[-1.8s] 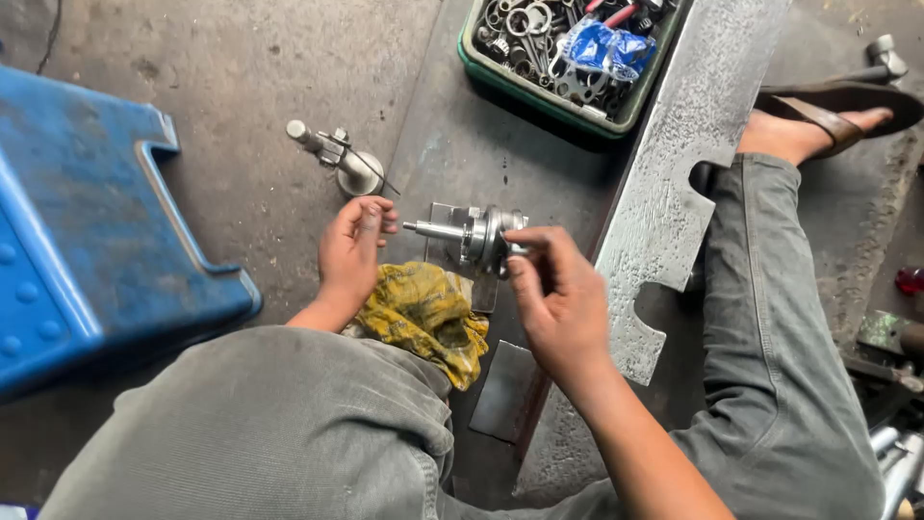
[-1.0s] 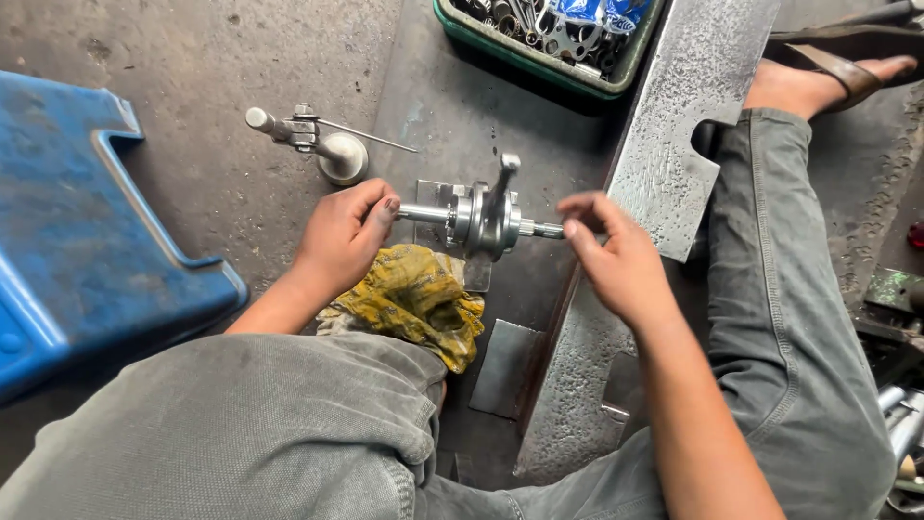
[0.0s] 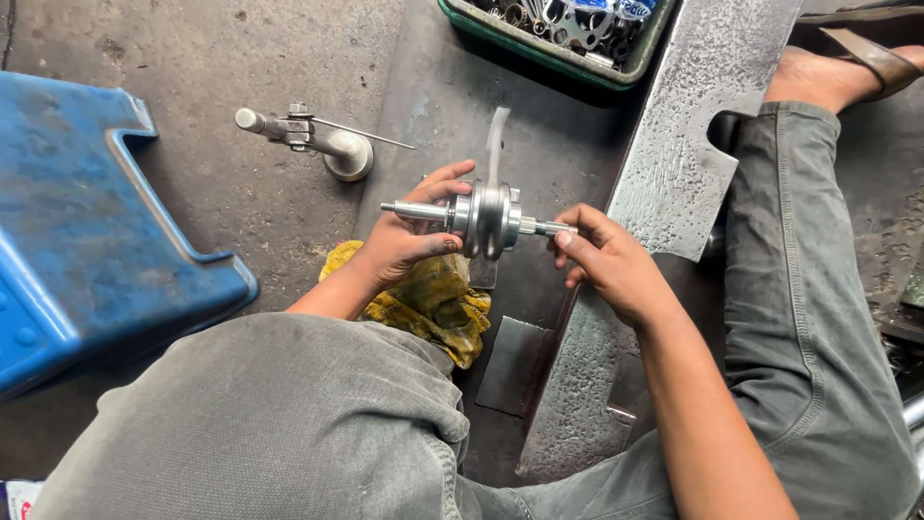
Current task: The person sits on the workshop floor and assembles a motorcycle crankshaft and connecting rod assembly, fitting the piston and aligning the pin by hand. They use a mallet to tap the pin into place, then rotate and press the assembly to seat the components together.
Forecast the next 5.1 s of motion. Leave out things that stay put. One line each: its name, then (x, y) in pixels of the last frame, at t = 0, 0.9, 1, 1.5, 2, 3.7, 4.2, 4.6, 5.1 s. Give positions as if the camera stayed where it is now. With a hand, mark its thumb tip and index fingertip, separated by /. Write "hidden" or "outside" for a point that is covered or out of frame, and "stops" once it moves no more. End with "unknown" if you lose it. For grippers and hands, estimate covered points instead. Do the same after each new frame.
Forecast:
steel crankshaft with connecting rod: (488, 221) (487, 218) (486, 216) (474, 215) (459, 215) (459, 215) (502, 253) (508, 243) (516, 210)
metal gauge stand with pointer and round base: (310, 140) (310, 140) (309, 137) (286, 162) (309, 140) stops
left hand: (457, 250)/(469, 192) (374, 197)/(415, 156) (352, 174)/(398, 142) (373, 163)/(395, 160) (385, 205)/(402, 167) (392, 272)/(388, 249) outside/(41, 208) (409, 270)/(385, 250) (441, 209)/(407, 201)
right hand: (552, 220)/(550, 239) (574, 214)/(563, 263) (583, 204)/(561, 254) (553, 221)/(545, 237) (567, 224)/(544, 229) outside (606, 142)/(596, 120) (560, 150)/(552, 157) (565, 120)/(549, 128)

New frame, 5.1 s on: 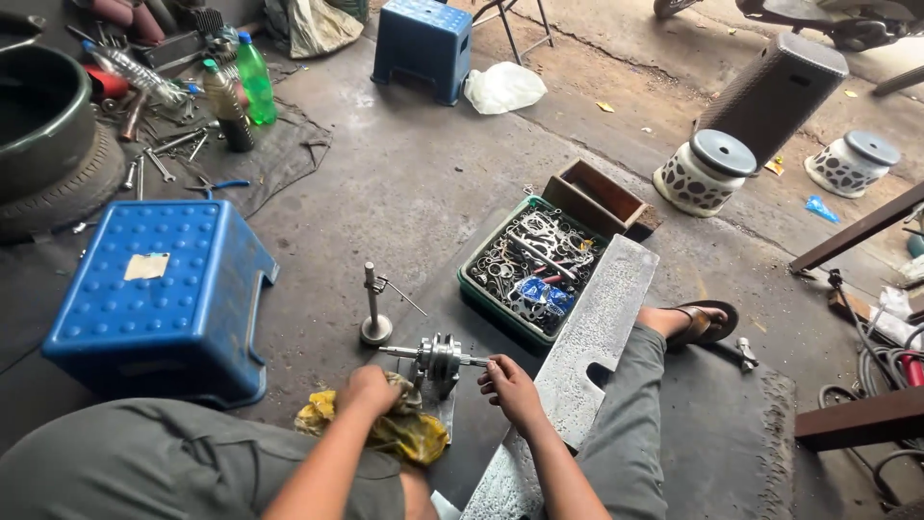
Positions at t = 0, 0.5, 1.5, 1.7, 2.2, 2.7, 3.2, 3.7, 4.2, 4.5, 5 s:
metal gauge stand with pointer and round base: (372, 305) (372, 305) (352, 325) (354, 325) (375, 308) (367, 313) stops
left hand: (402, 395)/(381, 385) (390, 336)/(404, 333) (402, 330)/(405, 332) (401, 329)/(407, 332) (384, 350)/(359, 324) (381, 356)/(369, 331) (374, 362)/(369, 327) (396, 342)/(406, 347) (381, 346)/(390, 352) (393, 346)/(398, 349) (376, 375)/(387, 371)
right hand: (492, 362)/(483, 365) (492, 348)/(486, 378) (483, 377)/(480, 376) (485, 372)/(479, 381) (488, 371)/(483, 386) (494, 371)/(485, 375) (497, 367)/(494, 374) (483, 360)/(480, 364) (501, 343)/(493, 376) (485, 356)/(486, 359) (483, 362)/(479, 356)

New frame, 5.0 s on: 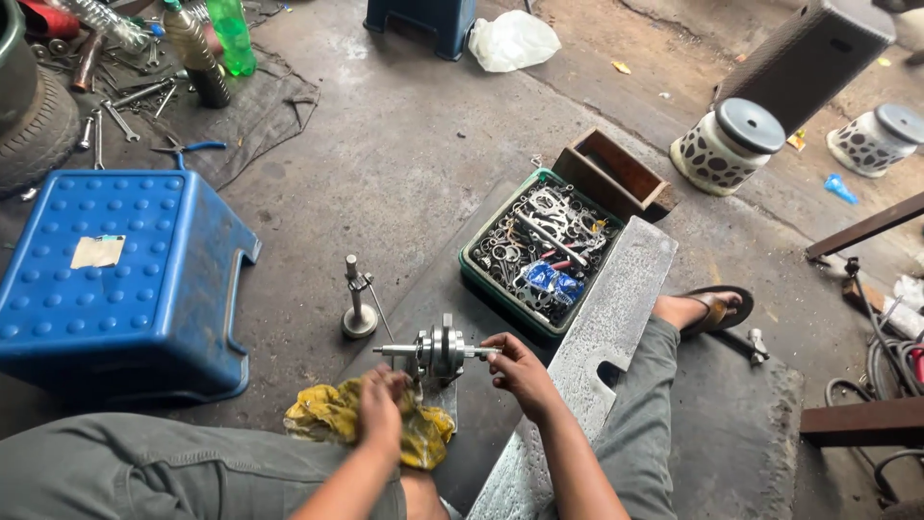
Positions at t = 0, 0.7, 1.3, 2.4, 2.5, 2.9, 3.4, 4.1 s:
left hand: (373, 365)/(386, 359) (435, 367)/(423, 341) (436, 372)/(427, 346) (435, 369)/(427, 342) (434, 368)/(426, 343) (435, 369)/(424, 344) (431, 371)/(423, 345) (426, 366)/(419, 342)
right hand: (489, 357)/(485, 351) (485, 390)/(492, 376) (433, 423)/(446, 399) (449, 379)/(444, 369) (447, 380)/(442, 372) (450, 382)/(446, 370) (448, 377)/(443, 366) (441, 378)/(438, 365)

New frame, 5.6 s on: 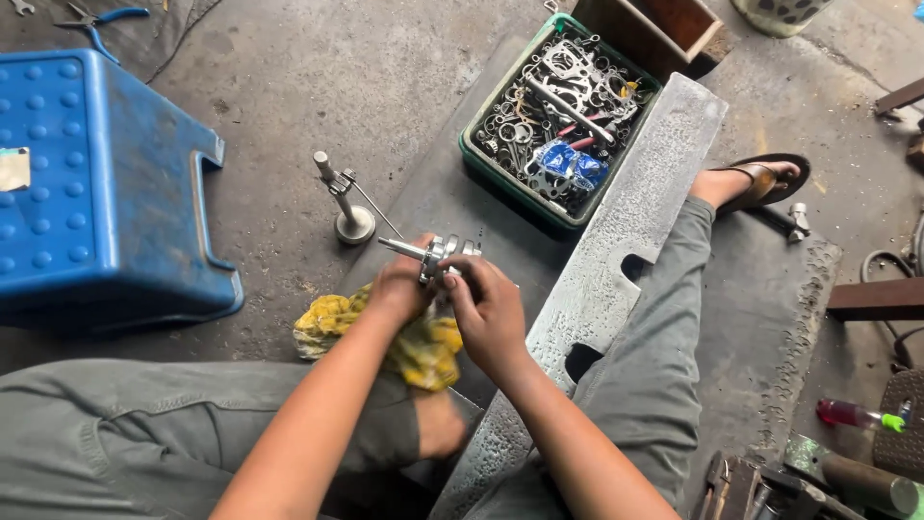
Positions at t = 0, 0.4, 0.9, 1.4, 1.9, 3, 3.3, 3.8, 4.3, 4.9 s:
steel crankshaft with connecting rod: (450, 261) (436, 260) (426, 248) (431, 238) (436, 267) (431, 268) (433, 264) (436, 263) (439, 261) (446, 262)
metal gauge stand with pointer and round base: (342, 199) (342, 199) (342, 199) (342, 199) (342, 199) (334, 190) (337, 187) (339, 181) stops
left hand: (438, 284)/(431, 236) (432, 280)/(424, 237) (379, 272)/(382, 261) (430, 251)/(413, 227) (432, 282)/(418, 241) (376, 210)/(385, 208) (382, 224)/(387, 217) (372, 225)/(379, 225) (381, 219)/(387, 215) (383, 227)/(388, 223)

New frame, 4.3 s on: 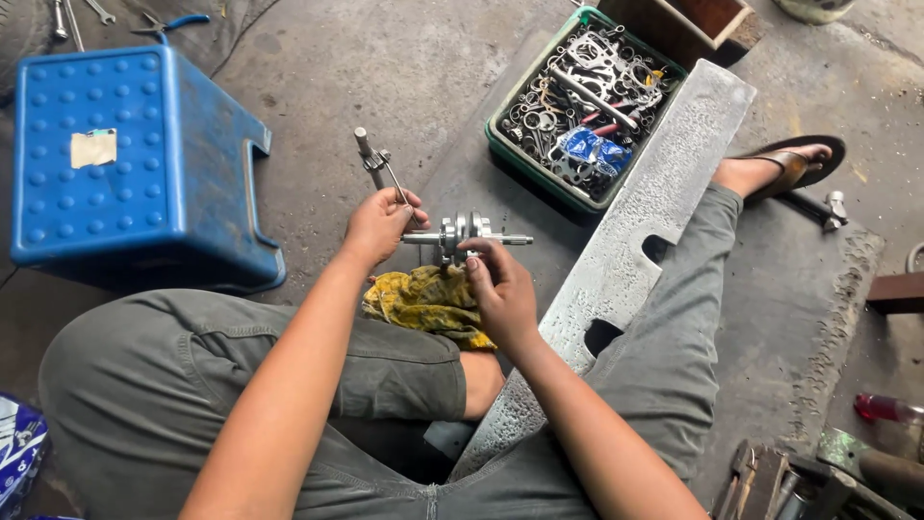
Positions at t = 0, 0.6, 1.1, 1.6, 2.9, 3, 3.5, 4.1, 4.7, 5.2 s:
metal gauge stand with pointer and round base: (375, 172) (378, 173) (380, 169) (381, 172) (384, 173) (379, 170) (379, 171) (384, 175) (427, 171) (440, 169)
left hand: (412, 208)/(418, 205) (414, 215)/(419, 212) (417, 215)/(423, 207) (417, 221)/(423, 215) (365, 206)/(355, 190) (371, 209)/(361, 178) (396, 225)/(389, 184) (407, 219)/(393, 190) (426, 219)/(423, 198) (436, 213)/(441, 182)
right hand: (468, 261)/(464, 249) (478, 252)/(471, 241) (474, 253)/(467, 243) (474, 254)/(468, 241) (478, 254)/(472, 243) (476, 254)/(470, 244) (476, 249)/(471, 238) (480, 250)/(474, 242) (482, 248)/(474, 238) (473, 258)/(466, 248)

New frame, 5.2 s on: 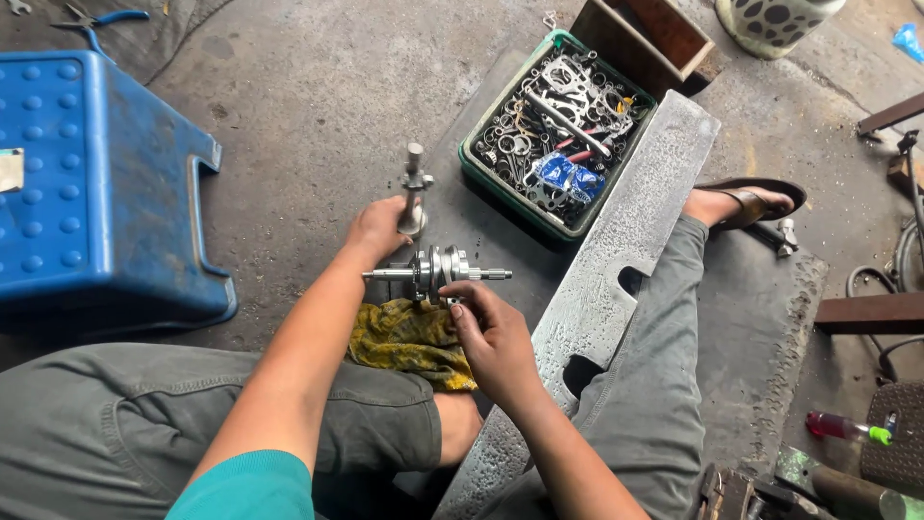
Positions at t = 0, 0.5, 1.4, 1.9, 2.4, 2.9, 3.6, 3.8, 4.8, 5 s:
metal gauge stand with pointer and round base: (413, 192) (429, 197) (433, 204) stops
left hand: (408, 238)/(413, 204) (409, 242)/(430, 205) (407, 249)/(413, 247) (407, 253)/(406, 253) (412, 256)/(409, 254) (430, 273)/(423, 237) (439, 269)/(436, 240) stops
right hand: (453, 306)/(445, 294) (450, 304)/(443, 289) (451, 304)/(445, 290) (457, 301)/(451, 285) (461, 297)/(452, 282) (464, 286)/(455, 274) (459, 293)/(453, 278) (462, 292)/(456, 279) (463, 299)/(457, 285) (457, 299)/(452, 285)

